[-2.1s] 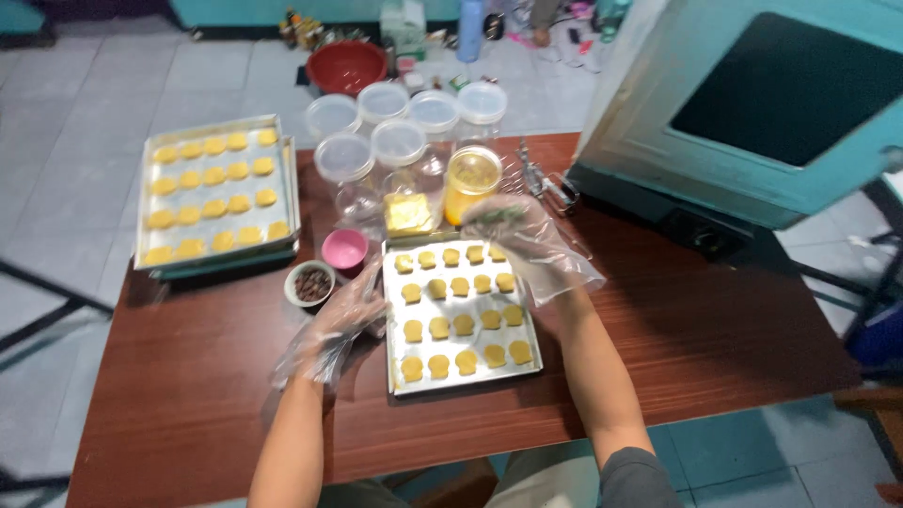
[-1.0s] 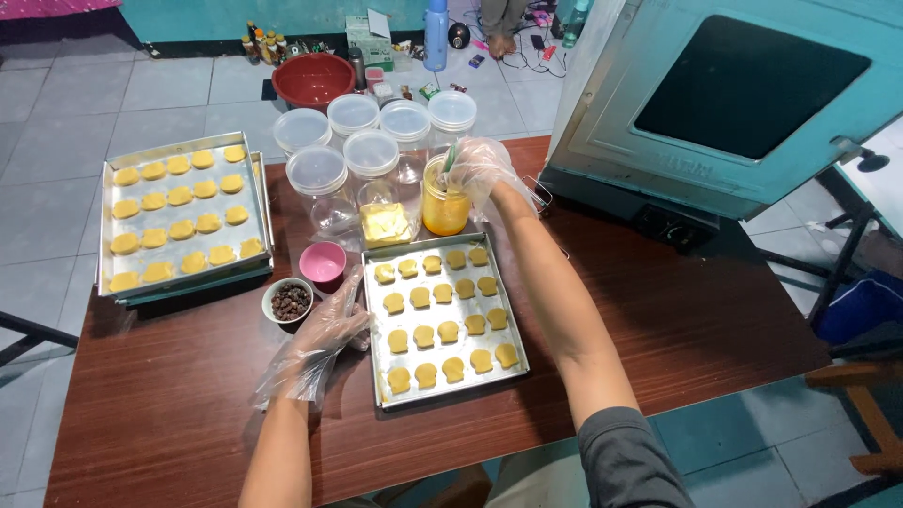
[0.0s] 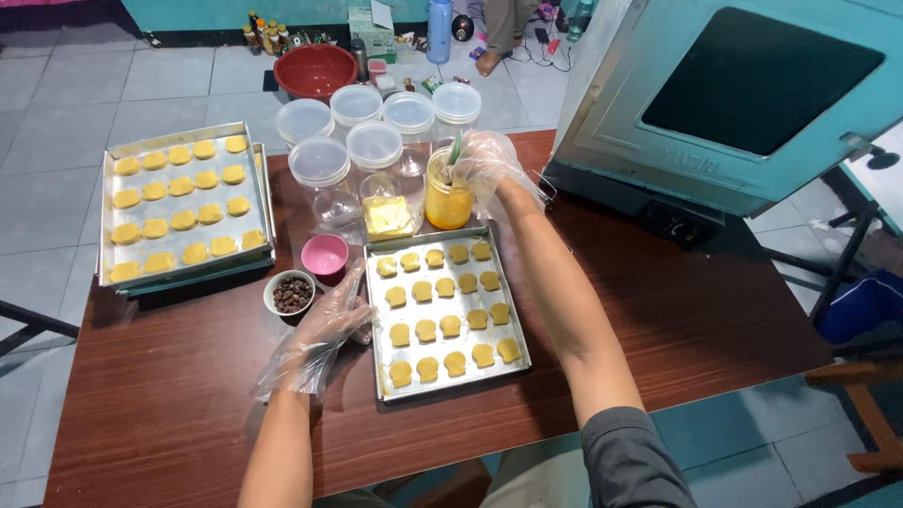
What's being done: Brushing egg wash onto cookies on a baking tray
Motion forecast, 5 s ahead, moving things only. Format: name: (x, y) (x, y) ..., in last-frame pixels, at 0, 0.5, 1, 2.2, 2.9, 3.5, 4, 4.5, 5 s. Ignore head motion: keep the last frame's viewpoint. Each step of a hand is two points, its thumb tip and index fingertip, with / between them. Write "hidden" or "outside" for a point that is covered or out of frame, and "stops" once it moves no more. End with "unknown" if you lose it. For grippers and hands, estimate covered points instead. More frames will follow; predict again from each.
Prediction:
green-handled pastry brush: (453, 155) (455, 153) (458, 151) (460, 155) (461, 153) (463, 152) (462, 153) (491, 140) (469, 227)
right hand: (454, 163)/(464, 161) (455, 166)/(464, 163) (458, 163)/(461, 166) (448, 155)/(455, 154) (448, 134)/(464, 148) (455, 129)/(472, 147) (452, 129)/(468, 143) (489, 133)/(487, 138) (450, 230)/(464, 219)

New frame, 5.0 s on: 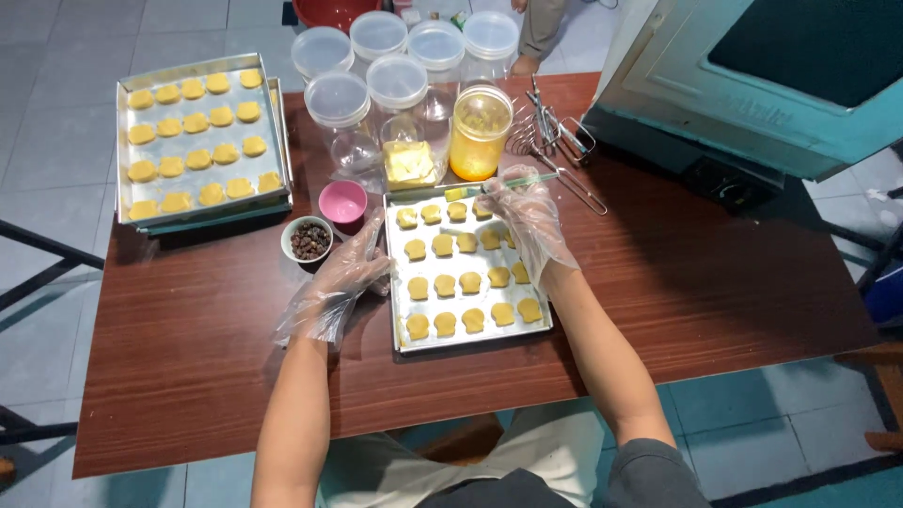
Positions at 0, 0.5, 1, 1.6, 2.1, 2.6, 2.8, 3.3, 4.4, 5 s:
green-handled pastry brush: (501, 185) (507, 193) (500, 199) (497, 201) (494, 201) (502, 202) (516, 198) stops
right hand: (480, 187)/(497, 176) (484, 191)/(503, 184) (480, 197)/(493, 193) (474, 198)/(489, 195) (477, 195)/(489, 193) (487, 193)/(496, 193) (495, 190)/(507, 191) (490, 193)/(498, 195) stops

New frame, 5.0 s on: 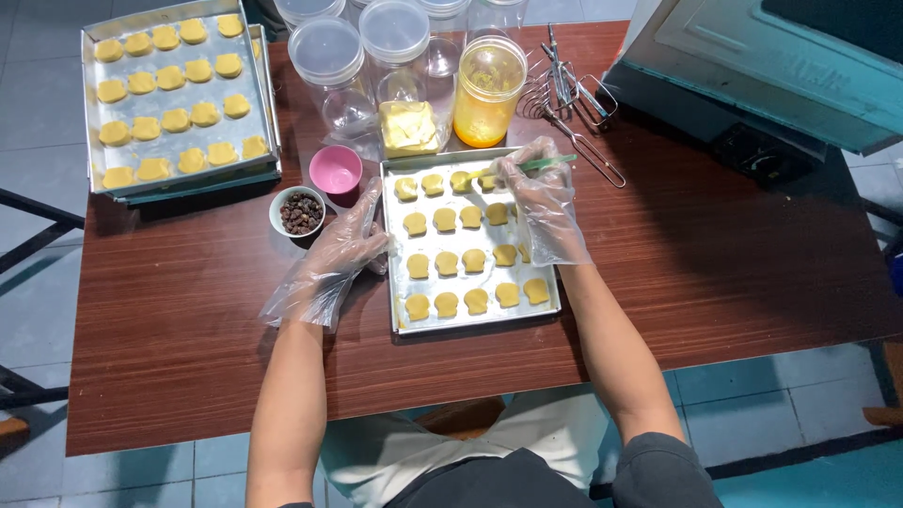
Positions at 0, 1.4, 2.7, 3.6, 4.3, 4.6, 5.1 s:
green-handled pastry brush: (522, 167) (505, 178) (519, 172) (504, 180) (514, 179) (506, 177) (501, 178)
right hand: (493, 159)/(505, 161) (480, 174)/(489, 174) (488, 161)/(493, 160) (474, 180)/(482, 172) (486, 177)/(492, 173) (486, 176)/(490, 172) (480, 179)/(484, 174)

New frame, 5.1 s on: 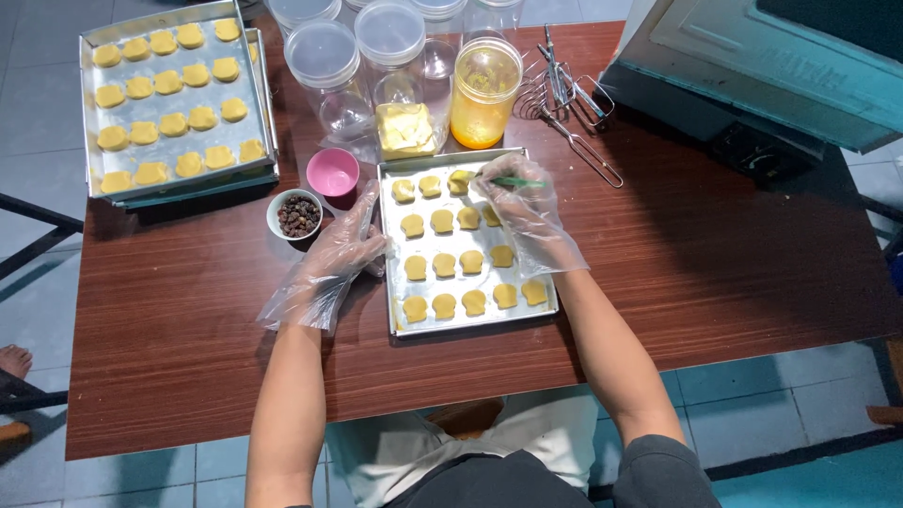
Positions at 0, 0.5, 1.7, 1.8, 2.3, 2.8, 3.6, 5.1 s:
left hand: (385, 246)/(381, 187) (389, 249)/(386, 189) (381, 244)/(381, 185) (384, 244)/(383, 182) (382, 245)/(381, 188) (384, 248)/(382, 188) (379, 220)/(386, 181) (386, 241)/(387, 184)
right hand: (478, 180)/(482, 176) (475, 181)/(483, 178) (475, 181)/(477, 178) (475, 181)/(475, 179) (471, 185)/(471, 183) (469, 188)/(466, 185) (473, 193)/(472, 191) (488, 171)/(488, 169)

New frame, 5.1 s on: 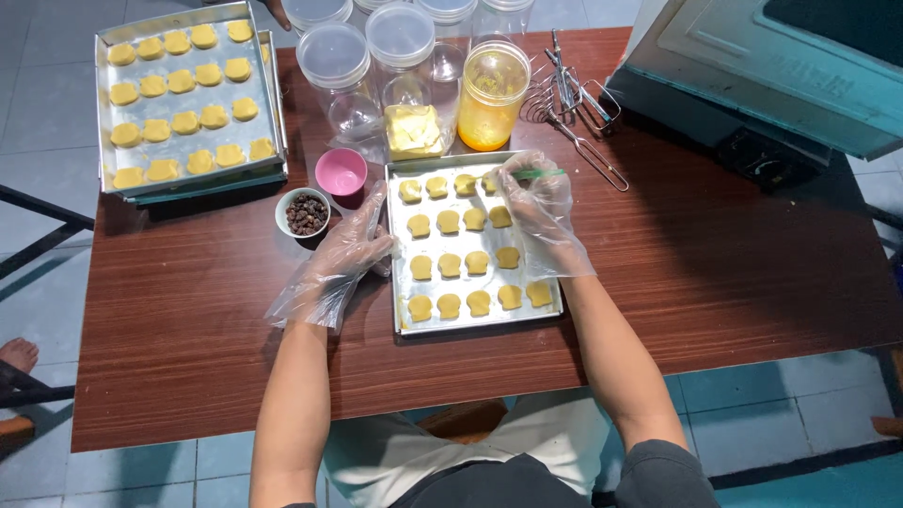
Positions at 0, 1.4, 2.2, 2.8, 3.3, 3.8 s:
left hand: (393, 241)/(394, 185) (393, 244)/(392, 182) (394, 248)/(396, 185) (393, 236)/(393, 176) (392, 237)/(392, 186) (389, 222)/(390, 183)
right hand: (495, 173)/(495, 171) (491, 178)/(499, 176) (484, 169)/(495, 171) (495, 159)/(512, 162) (484, 177)/(496, 171) (499, 164)/(513, 165)

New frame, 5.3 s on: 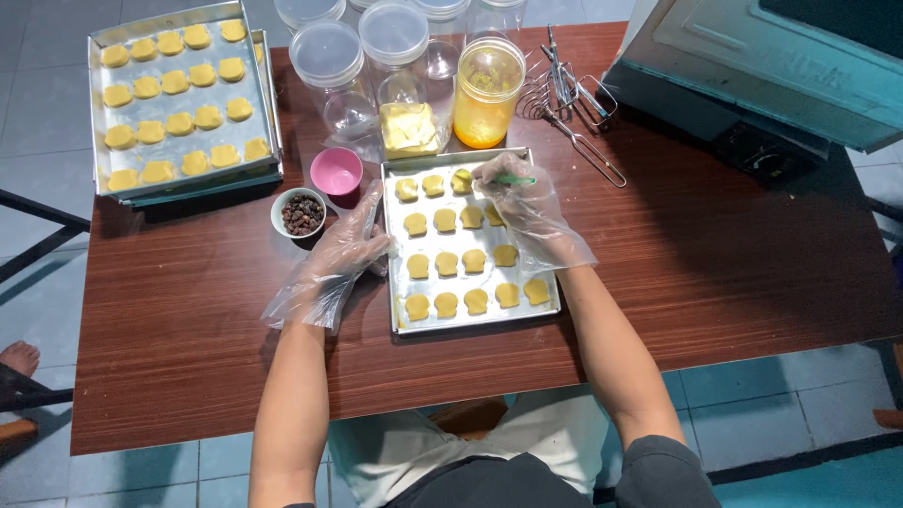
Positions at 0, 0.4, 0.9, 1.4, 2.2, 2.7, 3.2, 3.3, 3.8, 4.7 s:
green-handled pastry brush: (499, 179) (508, 167) (501, 171) (502, 181) (509, 171) (494, 193) (502, 172) (515, 169) (495, 200) (511, 170)
left hand: (382, 229)/(381, 183) (391, 250)/(388, 191) (395, 249)/(393, 186) (393, 252)/(391, 185) (387, 229)/(385, 191) (392, 239)/(388, 186) (395, 248)/(389, 188) (395, 247)/(390, 188) (386, 235)/(387, 187) (384, 240)/(382, 190)
right hand: (474, 184)/(481, 179) (481, 164)/(492, 158) (484, 170)/(483, 172) (486, 186)/(483, 196) (477, 171)/(493, 162) (475, 205)/(466, 203) (471, 170)/(480, 159) (485, 169)/(495, 158) (475, 211)/(471, 211) (484, 168)/(492, 164)

